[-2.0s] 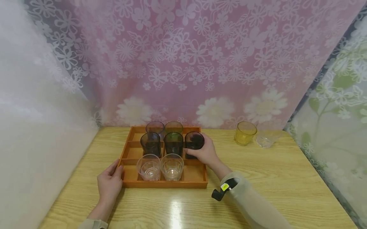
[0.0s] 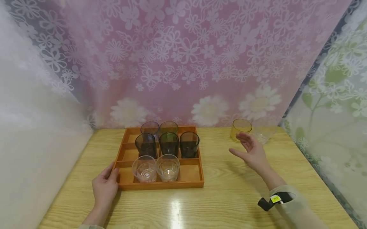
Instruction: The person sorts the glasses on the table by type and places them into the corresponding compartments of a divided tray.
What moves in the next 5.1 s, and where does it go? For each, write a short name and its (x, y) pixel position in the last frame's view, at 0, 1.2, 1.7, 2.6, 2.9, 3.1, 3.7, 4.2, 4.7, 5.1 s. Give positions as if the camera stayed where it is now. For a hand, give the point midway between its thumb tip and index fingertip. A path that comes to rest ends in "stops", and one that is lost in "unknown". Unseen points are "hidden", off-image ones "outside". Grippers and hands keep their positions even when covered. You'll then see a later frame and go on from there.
amber glass: (241, 130) (241, 131) (240, 130) (239, 127) (236, 126) (232, 125) (210, 123) (198, 121) (189, 123) (188, 126)
right hand: (238, 142) (247, 131) (241, 128) (239, 124) (235, 123) (232, 123) (210, 121) (197, 119) (188, 122) (189, 126)

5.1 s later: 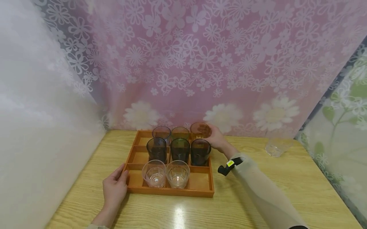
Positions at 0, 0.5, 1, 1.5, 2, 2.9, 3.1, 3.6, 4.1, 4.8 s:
right hand: (201, 132) (201, 134) (203, 134) (215, 136) (231, 139) (271, 145) (280, 144) (296, 141) (288, 139) (279, 138)

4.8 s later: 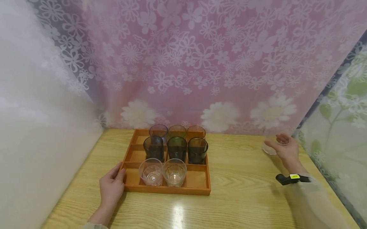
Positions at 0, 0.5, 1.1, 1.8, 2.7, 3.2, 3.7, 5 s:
clear faceted glass: (275, 142) (274, 143) (267, 148) (252, 154) (223, 163) (209, 168) (200, 171) (199, 176)
right hand: (276, 136) (275, 136) (265, 143) (250, 148) (222, 159) (207, 166) (199, 170) (199, 173)

